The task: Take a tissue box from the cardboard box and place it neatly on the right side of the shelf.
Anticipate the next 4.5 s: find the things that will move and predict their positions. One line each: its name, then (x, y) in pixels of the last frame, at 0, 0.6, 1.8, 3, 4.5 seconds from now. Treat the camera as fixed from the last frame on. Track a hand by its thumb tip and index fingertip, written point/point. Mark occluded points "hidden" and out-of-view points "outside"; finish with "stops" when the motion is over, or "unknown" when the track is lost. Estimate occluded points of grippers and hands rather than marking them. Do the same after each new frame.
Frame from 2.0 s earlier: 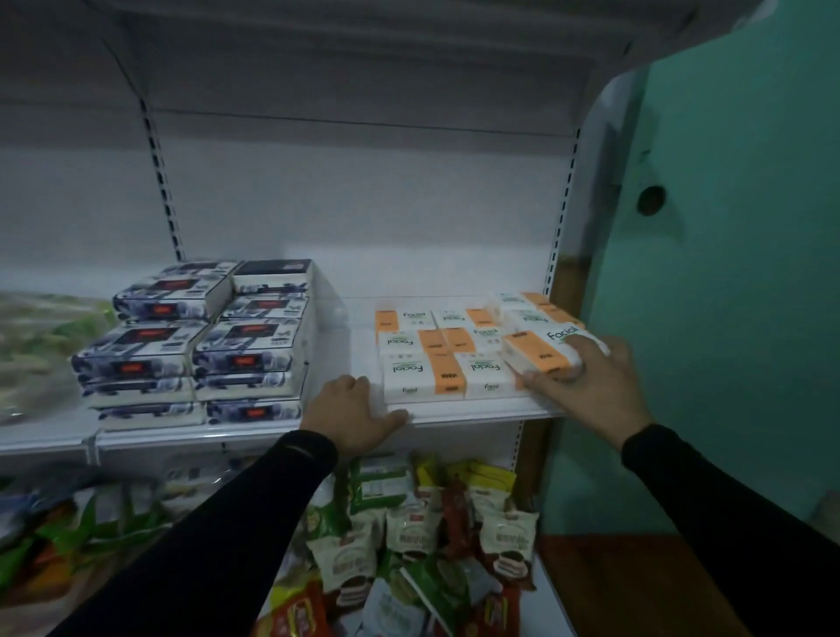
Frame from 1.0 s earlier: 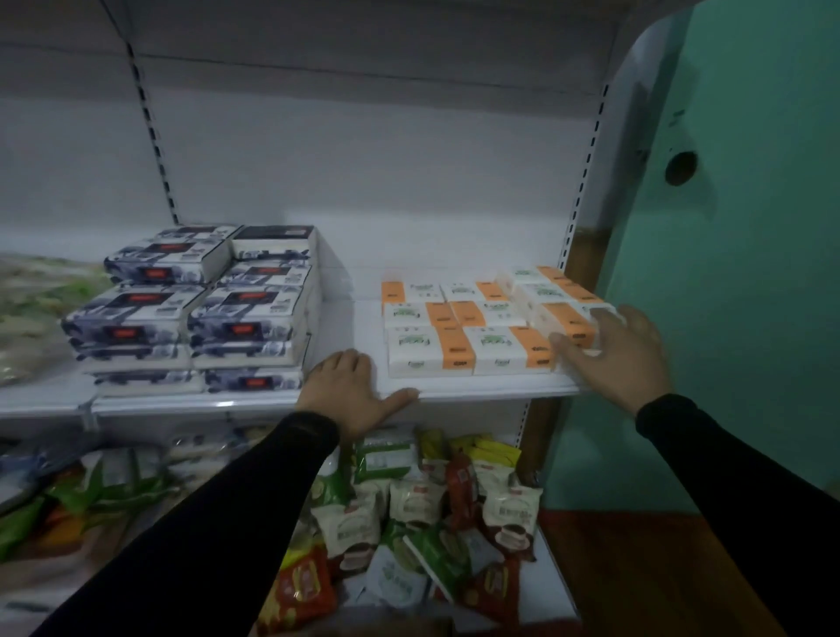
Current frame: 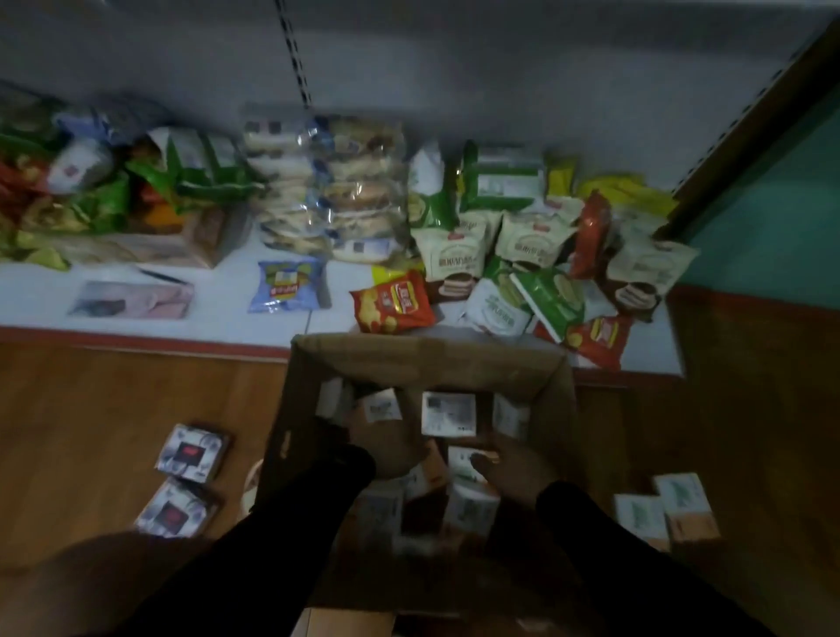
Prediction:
white and orange tissue pack: (470, 508) (466, 498) outside outside outside
left hand: (432, 443)/(419, 439) (455, 494)/(450, 478) outside/(719, 33) outside outside
right hand: (470, 453)/(476, 441) (467, 491)/(472, 474) (837, 229)/outside outside outside

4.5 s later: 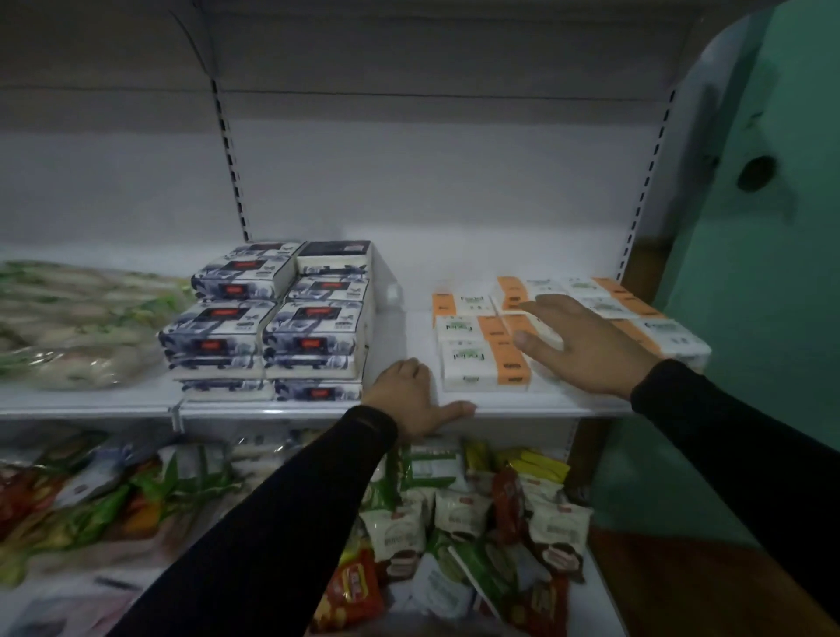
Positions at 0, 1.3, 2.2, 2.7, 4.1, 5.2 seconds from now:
white and orange tissue pack: hidden outside (387, 616) (501, 449) (543, 316) (546, 310)
left hand: (473, 403)/(424, 381) outside outside/(360, 592) (453, 481)/(469, 441) (465, 400)/(423, 378) (401, 631)/(395, 592)
right hand: (519, 334)/(520, 300) outside (400, 608)/(397, 585) (489, 508)/(483, 402) (504, 328)/(516, 309) (443, 623)/(449, 578)

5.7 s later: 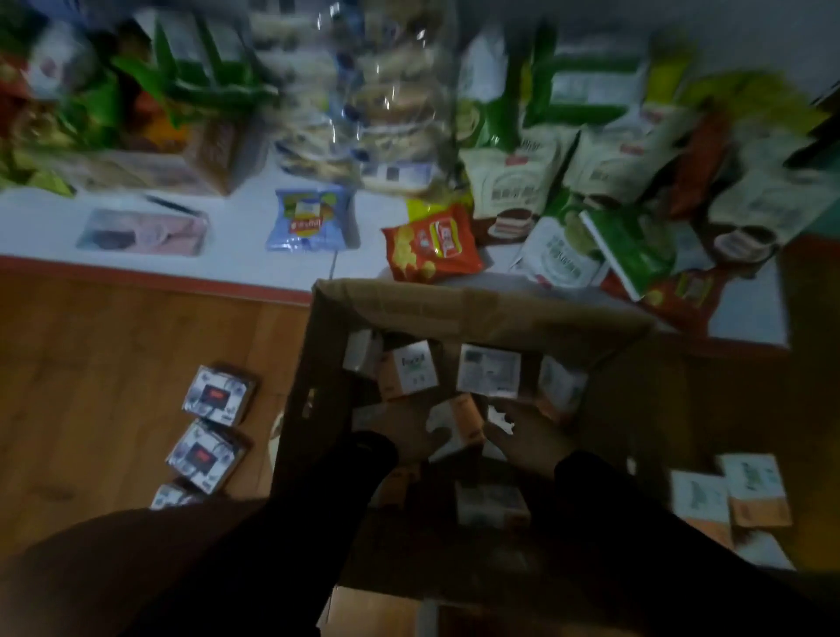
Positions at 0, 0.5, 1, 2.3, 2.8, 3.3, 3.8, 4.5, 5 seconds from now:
white and orange tissue pack: (455, 426) (450, 419) (490, 384) hidden hidden hidden hidden hidden hidden
left hand: (450, 427)/(443, 397) (464, 439)/(439, 408) (490, 433)/(463, 376) unknown
right hand: (485, 425)/(491, 408) (475, 427)/(474, 408) (524, 390)/(520, 366) unknown

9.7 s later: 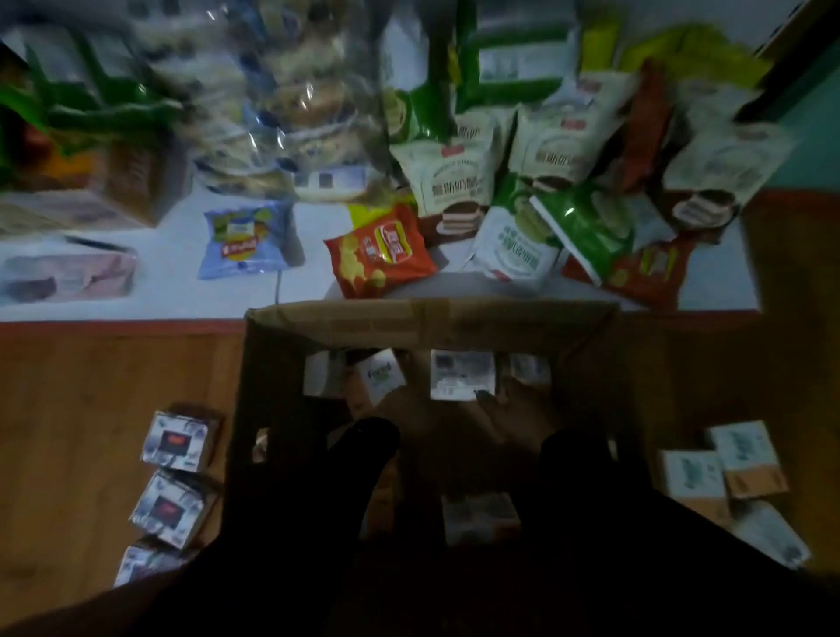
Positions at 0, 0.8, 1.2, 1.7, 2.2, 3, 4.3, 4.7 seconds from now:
white and orange tissue pack: (462, 374) (472, 393) (633, 292) hidden hidden hidden hidden hidden
left hand: (435, 408)/(431, 401) (473, 428)/(457, 402) (581, 468)/(483, 316) unknown
right hand: (480, 395)/(493, 387) (496, 403)/(500, 383) (700, 381)/(830, 104) unknown

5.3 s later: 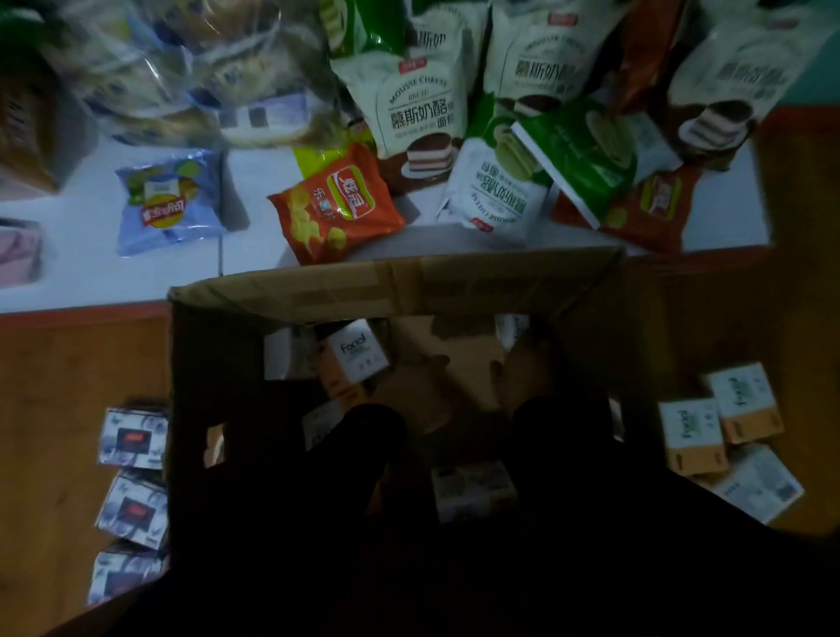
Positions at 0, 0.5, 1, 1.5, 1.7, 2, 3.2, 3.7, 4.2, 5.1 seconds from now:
white and orange tissue pack: (512, 336) (451, 401) hidden hidden hidden hidden hidden hidden hidden hidden
white and orange tissue pack: (474, 491) (474, 491) (474, 491) (474, 491) (474, 491) (474, 491) (474, 491) (474, 491) (474, 491) (495, 393)
left hand: (448, 393)/(443, 361) (430, 402)/(414, 324) unknown
right hand: (493, 358)/(534, 324) (472, 396)/(466, 359) unknown

